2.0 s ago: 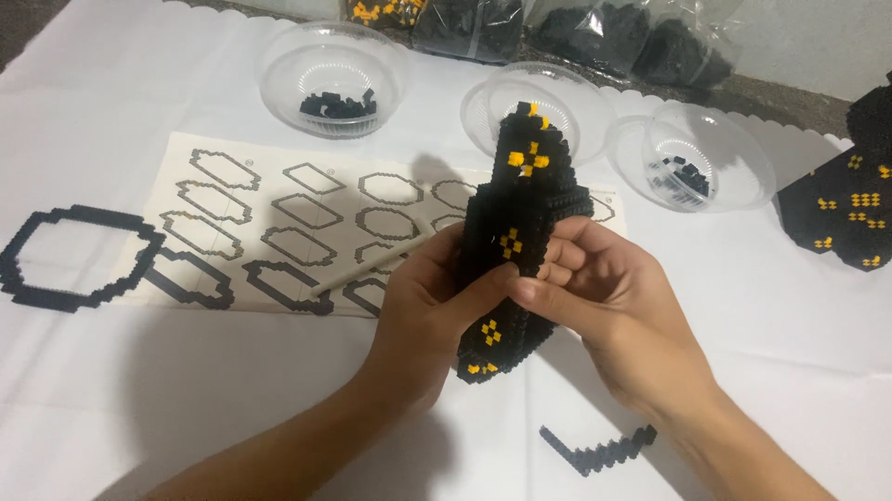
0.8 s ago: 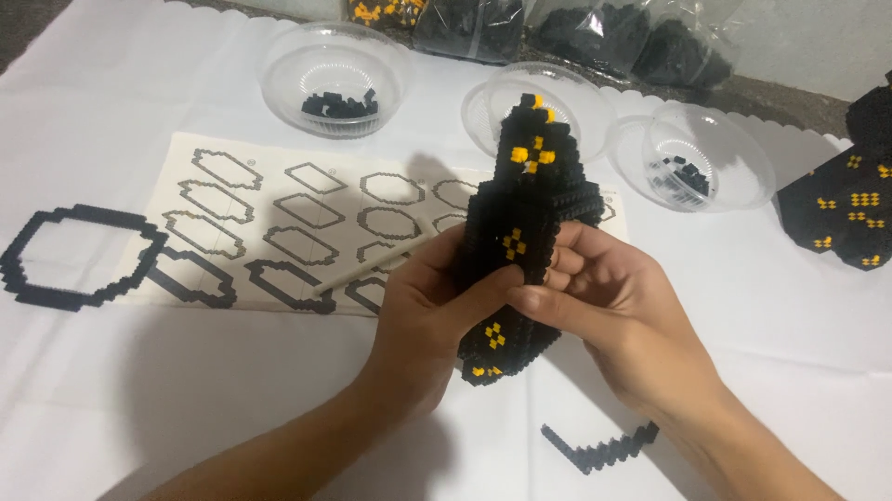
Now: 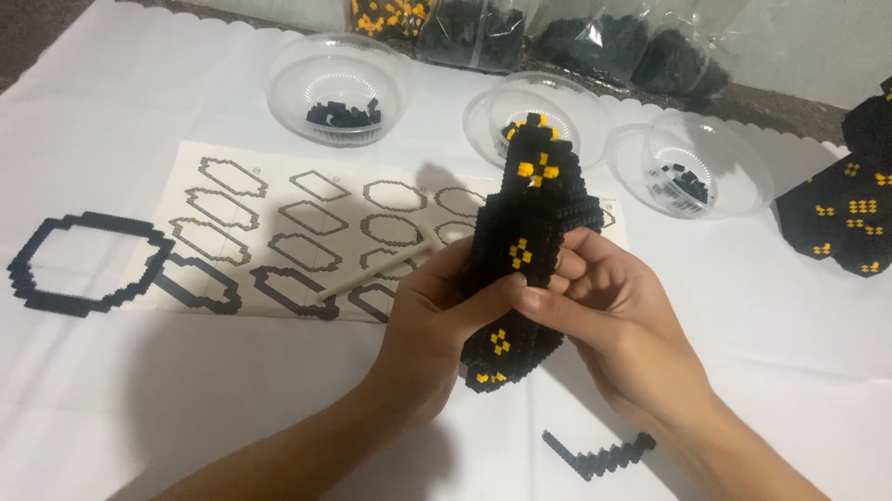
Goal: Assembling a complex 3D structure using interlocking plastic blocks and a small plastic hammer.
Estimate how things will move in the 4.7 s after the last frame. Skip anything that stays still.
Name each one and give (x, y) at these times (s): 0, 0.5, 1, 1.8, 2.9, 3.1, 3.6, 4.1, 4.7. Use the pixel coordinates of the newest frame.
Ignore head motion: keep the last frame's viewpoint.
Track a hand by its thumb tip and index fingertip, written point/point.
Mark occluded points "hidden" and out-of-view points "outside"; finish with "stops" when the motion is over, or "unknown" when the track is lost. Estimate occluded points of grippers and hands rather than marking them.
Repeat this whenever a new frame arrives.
black and yellow hollow block assembly: (524, 250) (521, 252) (508, 241) (508, 232) (529, 268) (532, 250) (535, 251) (547, 252) (543, 253)
small white plastic hammer: (390, 262) (390, 262) (390, 262) (390, 262) (390, 262) (410, 253) (486, 257) (513, 249) (559, 264)
left hand: (512, 289)/(523, 251) (510, 286)/(521, 252) (496, 280)/(505, 239) (494, 277)/(497, 246) (472, 321)/(462, 289) (406, 297)/(386, 246) (446, 298)/(451, 270) (456, 282)/(484, 244) (492, 304)/(535, 260)
right hand: (521, 300)/(521, 255) (520, 302)/(517, 257) (535, 316)/(536, 238) (531, 285)/(525, 255) (578, 290)/(569, 271) (571, 275)/(562, 251) (566, 262)/(550, 244) (564, 262)/(554, 249) (604, 246)/(573, 227)

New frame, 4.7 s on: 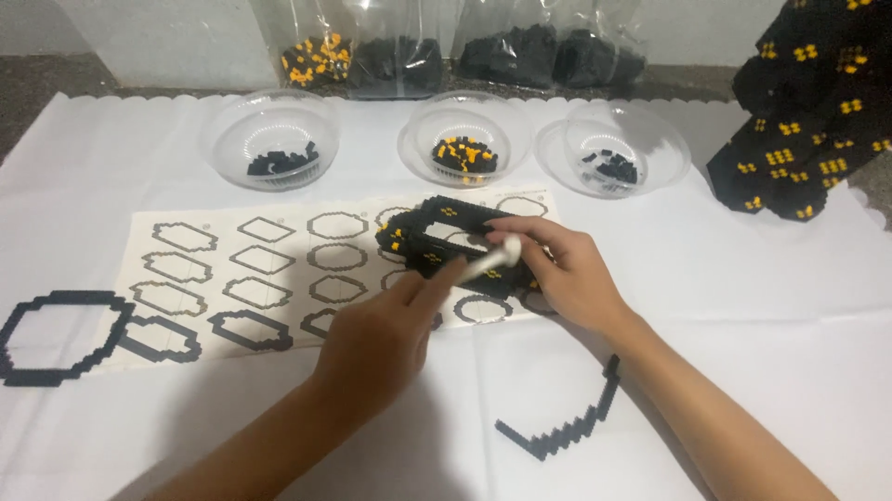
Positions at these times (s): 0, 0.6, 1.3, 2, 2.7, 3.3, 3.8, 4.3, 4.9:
black and yellow hollow block assembly: (467, 253) (468, 253) (466, 248) (467, 248) (452, 261) (455, 264) (467, 250) (469, 222) (463, 228)
small white plastic hammer: (486, 262) (469, 258) (437, 248) (426, 247) (388, 186) (369, 201) (387, 226) (537, 225) (516, 213)
left hand: (427, 308)/(456, 262) (412, 307)/(437, 260) (380, 308)/(408, 253) (378, 297)/(399, 249) (414, 227)/(399, 229) (357, 230)/(371, 251) (382, 253)/(377, 275) (508, 270)/(496, 265) (511, 262)/(501, 262)
right hand: (519, 237)/(490, 225) (518, 241)/(489, 223) (501, 253)/(486, 234) (497, 255)/(487, 239) (457, 272)/(446, 231) (454, 269)/(447, 245) (538, 271)/(486, 227) (528, 287)/(525, 228) (523, 285)/(526, 208)

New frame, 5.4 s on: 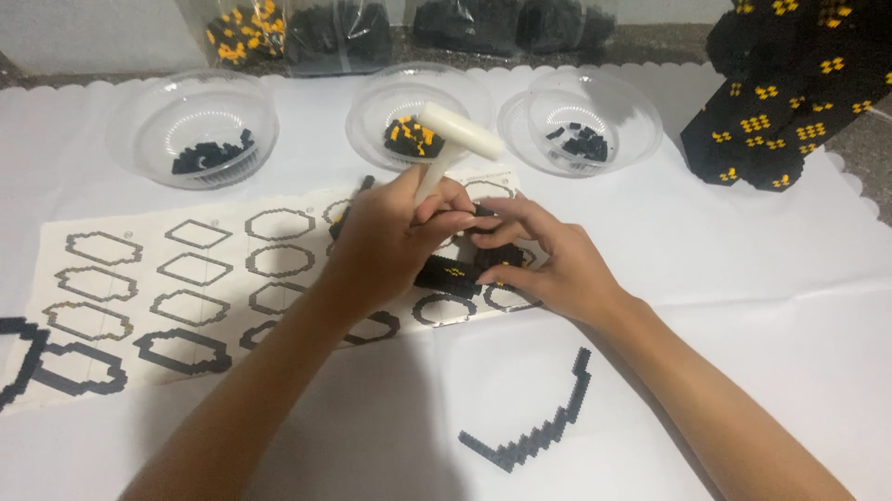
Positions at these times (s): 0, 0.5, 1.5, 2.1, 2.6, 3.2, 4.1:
black and yellow hollow block assembly: (446, 262) (432, 240) stops
small white plastic hammer: (443, 160) (350, 295) (391, 222) (386, 196) (425, 197) (364, 225) (342, 206)
L-shaped black block strip: (360, 195) (326, 331) (229, 318) stops
left hand: (470, 206)/(447, 218) (349, 341)/(330, 301) (363, 278)/(357, 280) (354, 264)/(351, 254) (389, 272)/(389, 253) (332, 261)/(332, 261) (324, 250)/(334, 267)
right hand: (485, 283)/(481, 201) (485, 276)/(476, 232) (476, 275)/(468, 251) (476, 274)/(467, 250) (475, 273)/(469, 250) (477, 269)/(470, 250) (470, 277)/(458, 235)

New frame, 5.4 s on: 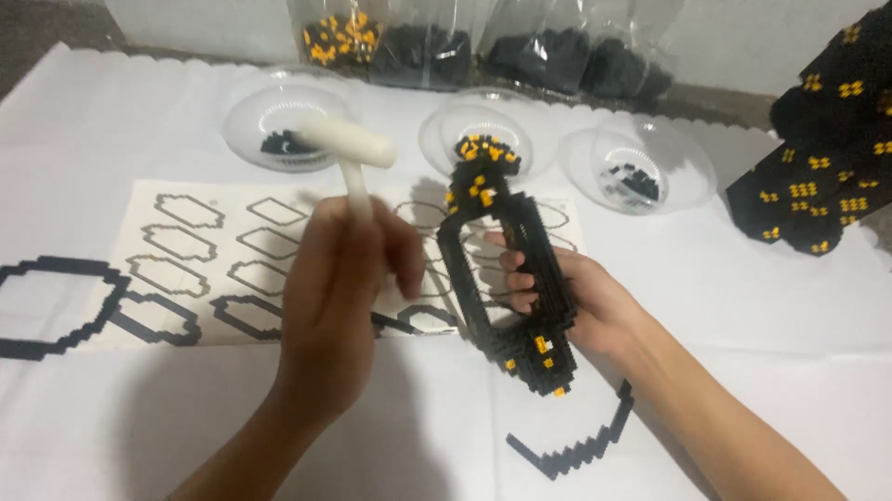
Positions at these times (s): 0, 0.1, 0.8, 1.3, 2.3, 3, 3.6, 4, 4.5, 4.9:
black and yellow hollow block assembly: (513, 278) (510, 286) (521, 311) (522, 313) (524, 310) (533, 313) (533, 313) (518, 305) (519, 297) (522, 293)
small white plastic hammer: (353, 174) (372, 186) (488, 180) (506, 188) (523, 210) (501, 199) (521, 196) (509, 266) (515, 251) (530, 253)
left hand: (361, 227)/(404, 234) (390, 231)/(422, 212) (513, 206)/(498, 212) (528, 210)/(508, 216) (530, 237)/(527, 233) (534, 216)/(523, 224) (529, 219)/(533, 213) (483, 285)/(484, 275) (487, 293)/(493, 271) (500, 291)/(502, 274)
right hand: (531, 253)/(491, 234) (526, 266)/(484, 247) (514, 267)/(484, 260) (514, 271)/(497, 269) (514, 274)/(514, 284) (513, 262)/(506, 277) (517, 271)/(514, 275) (519, 268)/(522, 282) (522, 266)/(501, 266) (524, 267)/(505, 254)

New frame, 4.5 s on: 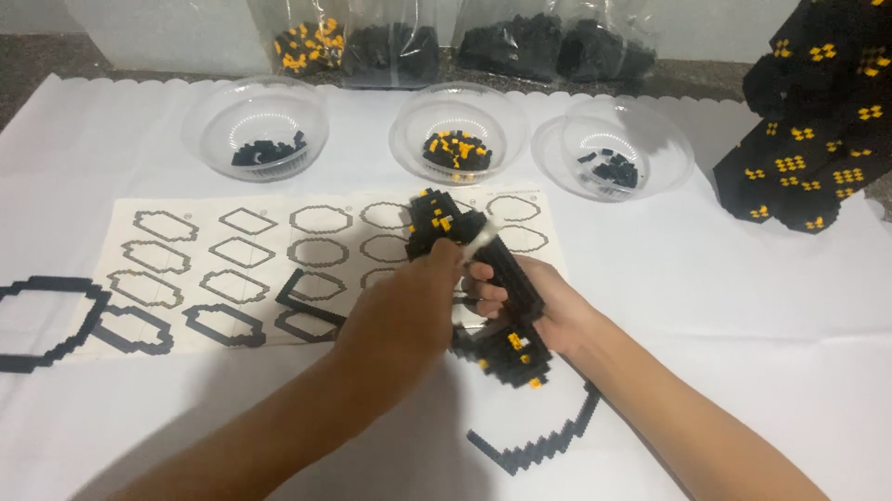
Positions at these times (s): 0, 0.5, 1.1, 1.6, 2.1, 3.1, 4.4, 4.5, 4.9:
black and yellow hollow block assembly: (491, 289) (493, 286) (487, 273) (475, 243) (494, 256) stops
small white plastic hammer: (477, 244) (489, 246) (378, 189) (354, 202) (446, 288) (480, 277) (475, 272) (474, 284) (480, 281)
left hand: (448, 288)/(457, 265) (458, 286)/(463, 268) (349, 227)/(381, 209) (336, 235)/(350, 214) (411, 320)/(423, 282) (427, 314)/(453, 272) (424, 315)/(447, 269) (420, 320)/(449, 275) (424, 317)/(454, 275)
right hand: (494, 258)/(471, 260) (494, 259)/(473, 247) (500, 242)/(471, 241) (473, 275)/(459, 251) (546, 325)/(533, 243) (535, 314)/(523, 264) (543, 318)/(525, 261) stops

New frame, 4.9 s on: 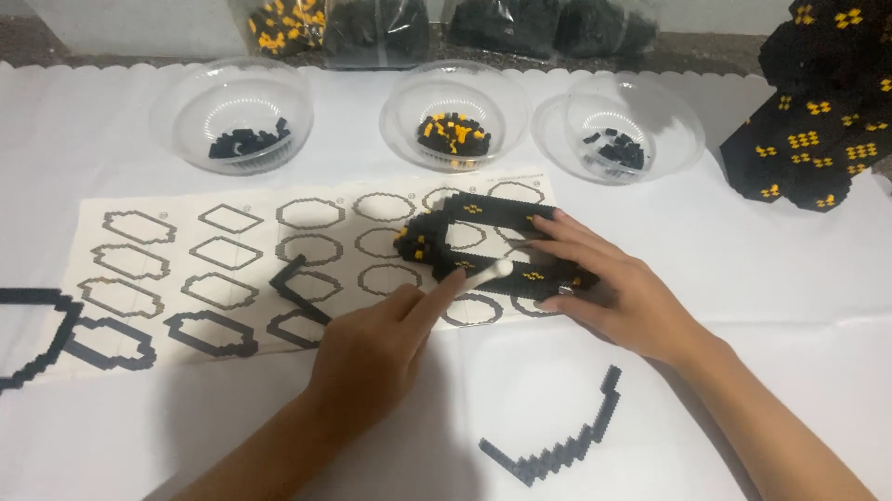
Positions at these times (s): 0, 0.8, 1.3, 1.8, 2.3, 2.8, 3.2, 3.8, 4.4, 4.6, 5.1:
black and yellow hollow block assembly: (496, 246) (485, 250) (492, 263) (458, 277) (443, 264) (446, 268) (449, 270) (449, 254) stops
small white plastic hammer: (482, 276) (385, 221) (431, 246) (346, 253) (332, 237) (335, 236) (340, 241) (348, 249) (366, 237) (361, 237) (356, 238)
left hand: (424, 316)/(455, 270) (367, 261)/(378, 243) (460, 302)/(438, 301) (435, 276)/(409, 278) (425, 269)/(385, 272) (416, 285)/(403, 278) (419, 286)/(406, 278) (416, 289)/(403, 283) (430, 300)/(410, 280) (423, 301)/(412, 268) (419, 307)/(410, 262)
right hand: (547, 311)/(528, 253) (499, 265)/(496, 269) (460, 278)/(482, 279) (469, 316)/(441, 265) (431, 332)/(425, 271) (419, 319)/(413, 264) (423, 319)/(416, 269) (426, 321)/(419, 259) (434, 319)/(418, 269) (428, 315)/(410, 269) (431, 314)/(411, 262)

